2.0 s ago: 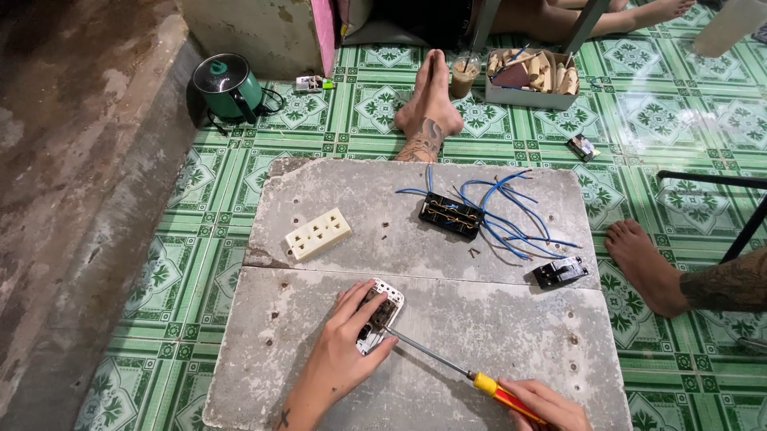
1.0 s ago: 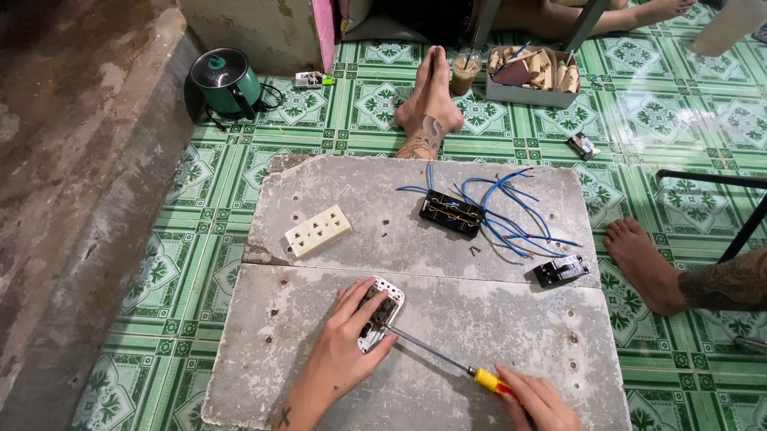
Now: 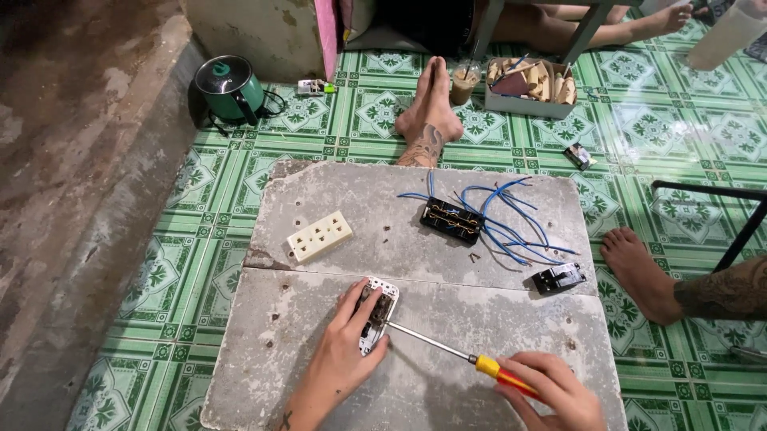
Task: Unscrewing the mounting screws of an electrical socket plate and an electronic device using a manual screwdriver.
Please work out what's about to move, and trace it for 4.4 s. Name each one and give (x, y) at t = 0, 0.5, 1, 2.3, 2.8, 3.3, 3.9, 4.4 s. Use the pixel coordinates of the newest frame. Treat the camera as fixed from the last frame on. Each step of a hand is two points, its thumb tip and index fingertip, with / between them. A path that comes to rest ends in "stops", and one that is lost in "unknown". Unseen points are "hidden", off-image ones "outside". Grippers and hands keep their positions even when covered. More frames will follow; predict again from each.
red and yellow screwdriver: (487, 365) (469, 349) (476, 337) (566, 382) (550, 363) (542, 363) stops
white socket plate with dark terminals: (376, 315) (371, 313) (368, 314) (394, 295) (362, 310) (367, 327) (373, 353) (373, 353)
left hand: (386, 339)/(379, 286) (383, 332)/(373, 283) (381, 331)/(371, 284) (349, 318)/(397, 279) (363, 332)/(347, 281) (397, 300)/(386, 288) (392, 298)/(382, 302) (378, 296)/(384, 304)
right hand: (495, 387)/(498, 359) (518, 373)/(548, 360) (534, 369)/(567, 340) (637, 398)/(639, 409) (603, 372)/(619, 367) (591, 372)/(587, 364) (587, 371)/(579, 363) (584, 370)/(576, 362)

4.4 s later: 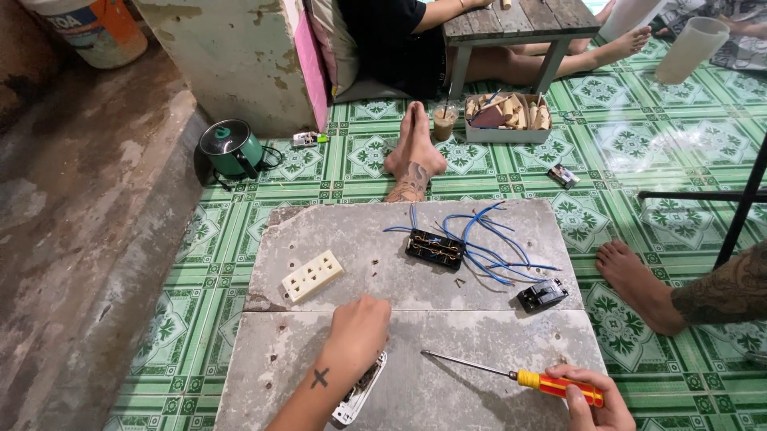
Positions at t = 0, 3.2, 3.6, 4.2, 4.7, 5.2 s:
red and yellow screwdriver: (527, 378) (482, 428) (477, 423) (466, 399) (446, 405) (447, 408)
white socket plate with dark terminals: (361, 388) (360, 371) stops
left hand: (368, 327)/(374, 334) (373, 386)/(373, 347) stops
right hand: (573, 383)/(566, 376) (496, 430)/(480, 419) outside/(469, 412) (489, 421)/(511, 394) outside/(489, 414) outside/(489, 416)

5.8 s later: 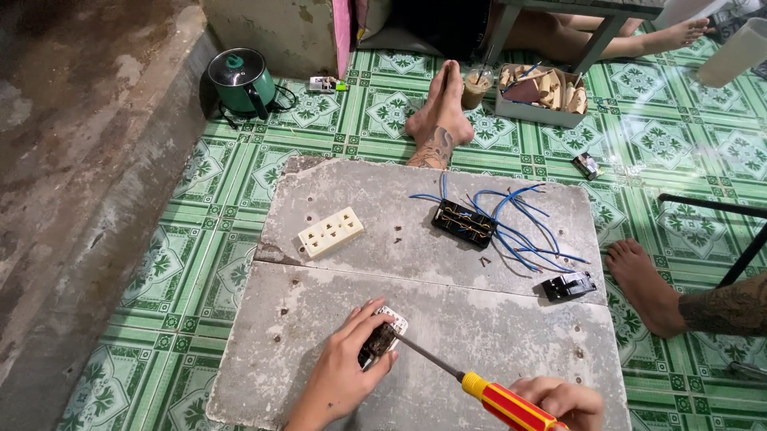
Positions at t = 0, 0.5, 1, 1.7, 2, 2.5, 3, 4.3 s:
red and yellow screwdriver: (473, 384) (477, 380) (481, 372) (480, 378) (483, 374) (484, 379) (490, 380) (512, 397)
white socket plate with dark terminals: (382, 338) (380, 336) (381, 336) (382, 336) (382, 336) (384, 336) (384, 336) (400, 335)
left hand: (395, 353)/(394, 321) (395, 352)/(395, 319) (395, 351)/(394, 319) (395, 352)/(395, 319) (395, 352)/(395, 319) (396, 352)/(396, 317) (395, 353)/(395, 317) (410, 342)/(407, 325)
right hand: (551, 428)/(548, 404) (540, 429)/(541, 397) (589, 403)/(542, 384) (564, 410)/(556, 387) (569, 412)/(555, 391) (573, 401)/(557, 385) (576, 407)/(564, 393) (531, 417)/(509, 387)

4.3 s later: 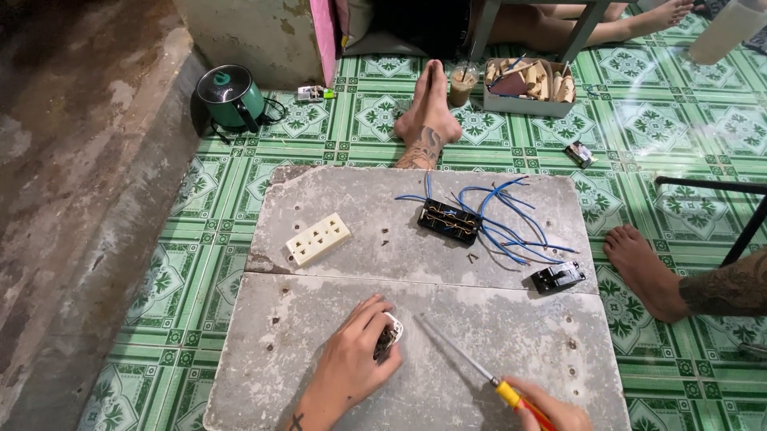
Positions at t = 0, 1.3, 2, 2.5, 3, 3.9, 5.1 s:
red and yellow screwdriver: (507, 393) (493, 412) (492, 413) (494, 407) (500, 396) stops
right hand: (526, 412)/(504, 383) (505, 420)/(486, 397) (508, 417)/(486, 404) (496, 424)/(487, 390) (501, 418)/(507, 399) (504, 423)/(511, 418) (506, 426)/(511, 423)

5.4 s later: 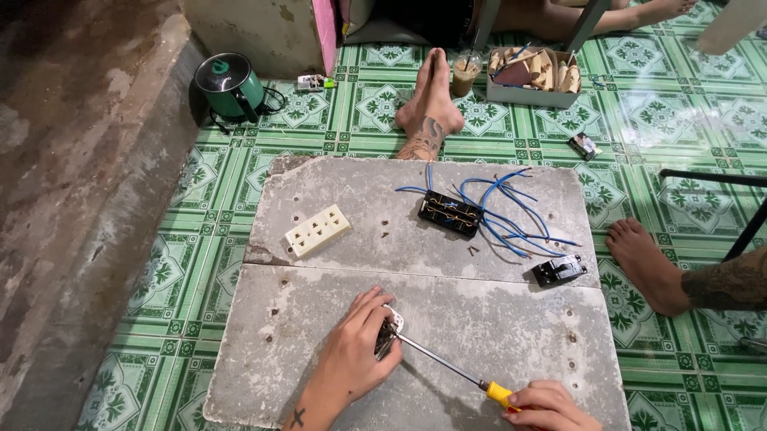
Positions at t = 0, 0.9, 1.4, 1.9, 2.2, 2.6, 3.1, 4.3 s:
red and yellow screwdriver: (497, 393) (494, 381) (501, 368) (499, 365) (497, 367) (494, 362) (503, 348) (496, 339)
white socket plate with dark terminals: (386, 333) (389, 330) (388, 330) (388, 331) (388, 330) (387, 328) (377, 321) (354, 331)
cream three-outlet socket cover: (318, 230) (318, 230) (318, 230) (318, 230) (318, 230) (318, 230) (318, 230) (339, 247)
left hand: (397, 339)/(393, 322) (397, 338)/(395, 319) (392, 344)/(399, 320) (391, 345)/(402, 313) (393, 341)/(402, 312) (393, 337)/(401, 313) (385, 328)/(384, 292) (326, 243)/(341, 238)
right hand: (506, 425)/(504, 416) (503, 399)/(497, 362) (508, 378)/(499, 354) (504, 373)/(495, 348) (499, 370)/(490, 352) (493, 369)/(484, 346) (504, 360)/(495, 335) (401, 231)/(397, 243)

